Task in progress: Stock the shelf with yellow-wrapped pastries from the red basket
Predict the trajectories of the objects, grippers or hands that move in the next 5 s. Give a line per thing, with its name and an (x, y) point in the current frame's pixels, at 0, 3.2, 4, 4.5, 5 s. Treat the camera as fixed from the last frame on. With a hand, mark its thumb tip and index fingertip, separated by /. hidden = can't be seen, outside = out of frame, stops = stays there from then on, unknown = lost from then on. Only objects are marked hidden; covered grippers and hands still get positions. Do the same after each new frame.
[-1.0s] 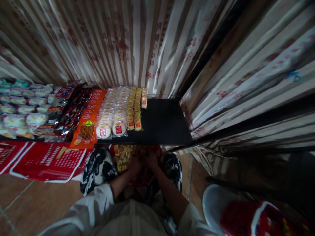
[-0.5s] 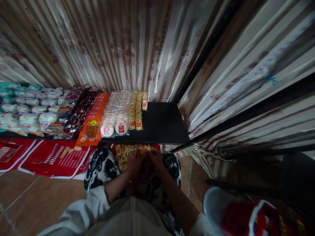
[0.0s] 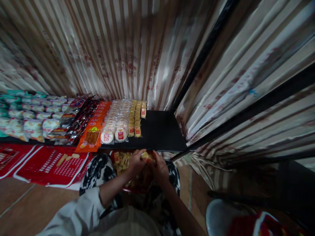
yellow-wrapped pastry: (147, 157) (143, 115) stops
left hand: (143, 159)/(147, 150) (150, 135)/(149, 130) (137, 162)/(138, 162) unknown
right hand: (150, 160)/(152, 151) (150, 132)/(148, 128) (140, 161)/(140, 160) (140, 161)/(140, 157) (143, 162)/(142, 159)

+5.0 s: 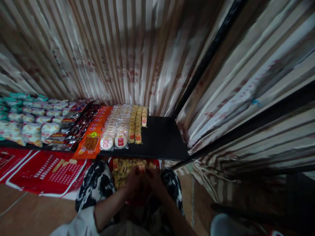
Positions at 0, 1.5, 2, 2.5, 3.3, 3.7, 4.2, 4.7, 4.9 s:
yellow-wrapped pastry: (142, 169) (145, 121) (145, 123) stops
yellow-wrapped pastry: hidden hidden hidden hidden hidden hidden (133, 173) (139, 165) (141, 162)
left hand: (142, 171)/(142, 169) (148, 128)/(147, 125) unknown
right hand: (143, 171)/(142, 167) (147, 125)/(148, 122) (148, 128)/(147, 123) (148, 158)/(143, 153) (132, 180)/(130, 179) (134, 182)/(131, 179) (141, 171)/(140, 171) (144, 167)/(146, 163) (147, 162)/(147, 160)

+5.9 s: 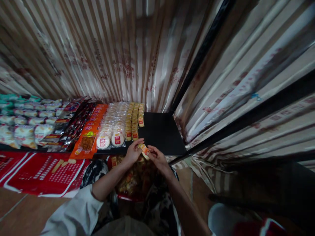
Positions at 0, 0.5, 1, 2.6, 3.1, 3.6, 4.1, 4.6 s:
yellow-wrapped pastry: (144, 151) (147, 129) (141, 123) stops
left hand: (141, 150)/(143, 140) (147, 142)/(150, 134) (146, 132)/(144, 126) (127, 171)/(129, 166) (119, 166)/(118, 162) (120, 168)/(119, 163) (123, 172)/(126, 165) (129, 164)/(131, 158)
right hand: (147, 153)/(147, 146) (148, 133)/(148, 131) (143, 127)/(144, 124) (133, 169)/(129, 165) (125, 167)/(122, 163) (128, 163)/(126, 160) (132, 164)/(132, 159) (141, 162)/(139, 166)

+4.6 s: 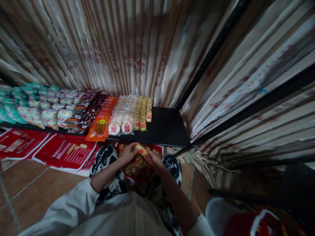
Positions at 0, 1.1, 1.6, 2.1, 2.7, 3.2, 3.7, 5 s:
yellow-wrapped pastry: (141, 150) (155, 124) (150, 120) stops
yellow-wrapped pastry: hidden hidden hidden hidden hidden hidden (132, 160) (139, 150)
left hand: (137, 149)/(139, 144) (153, 137)/(154, 136) unknown
right hand: (148, 149)/(146, 153) (156, 126)/(158, 122) (152, 121)/(152, 117) (151, 121)/(151, 116) (148, 139)/(148, 136) (132, 167)/(129, 163) (134, 163)/(132, 158) (145, 150)/(144, 147)

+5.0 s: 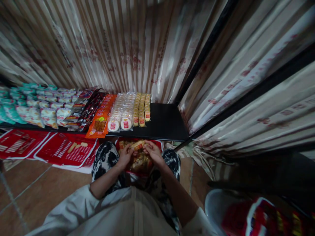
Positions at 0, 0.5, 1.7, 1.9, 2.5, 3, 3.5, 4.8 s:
yellow-wrapped pastry: (139, 145) (142, 143) (148, 117) stops
yellow-wrapped pastry: hidden hidden hidden hidden hidden hidden (138, 153) (148, 129)
left hand: (134, 147)/(134, 146) (138, 143)/(140, 143) (147, 129)/(149, 122) (145, 129)/(148, 123) (139, 145)/(142, 146) (133, 162)/(133, 161) (132, 153)/(134, 151) (145, 130)/(148, 124)
right hand: (144, 145)/(144, 142) (146, 145)/(145, 137) (150, 120)/(151, 118) (149, 120)/(150, 118) (148, 135)/(147, 132) (137, 157)/(135, 152) (142, 151)/(142, 151) (151, 133)/(151, 129)

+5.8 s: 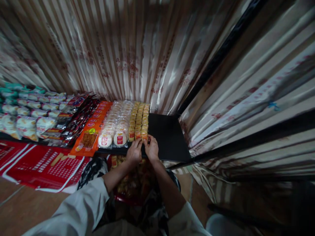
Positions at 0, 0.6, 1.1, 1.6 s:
left hand: (139, 150)/(144, 141) (135, 177)/(136, 177) (128, 185)/(129, 184) (130, 169)/(132, 164)
right hand: (145, 139)/(147, 136) (141, 163)/(140, 161) (134, 183)/(132, 179) (141, 167)/(141, 167)

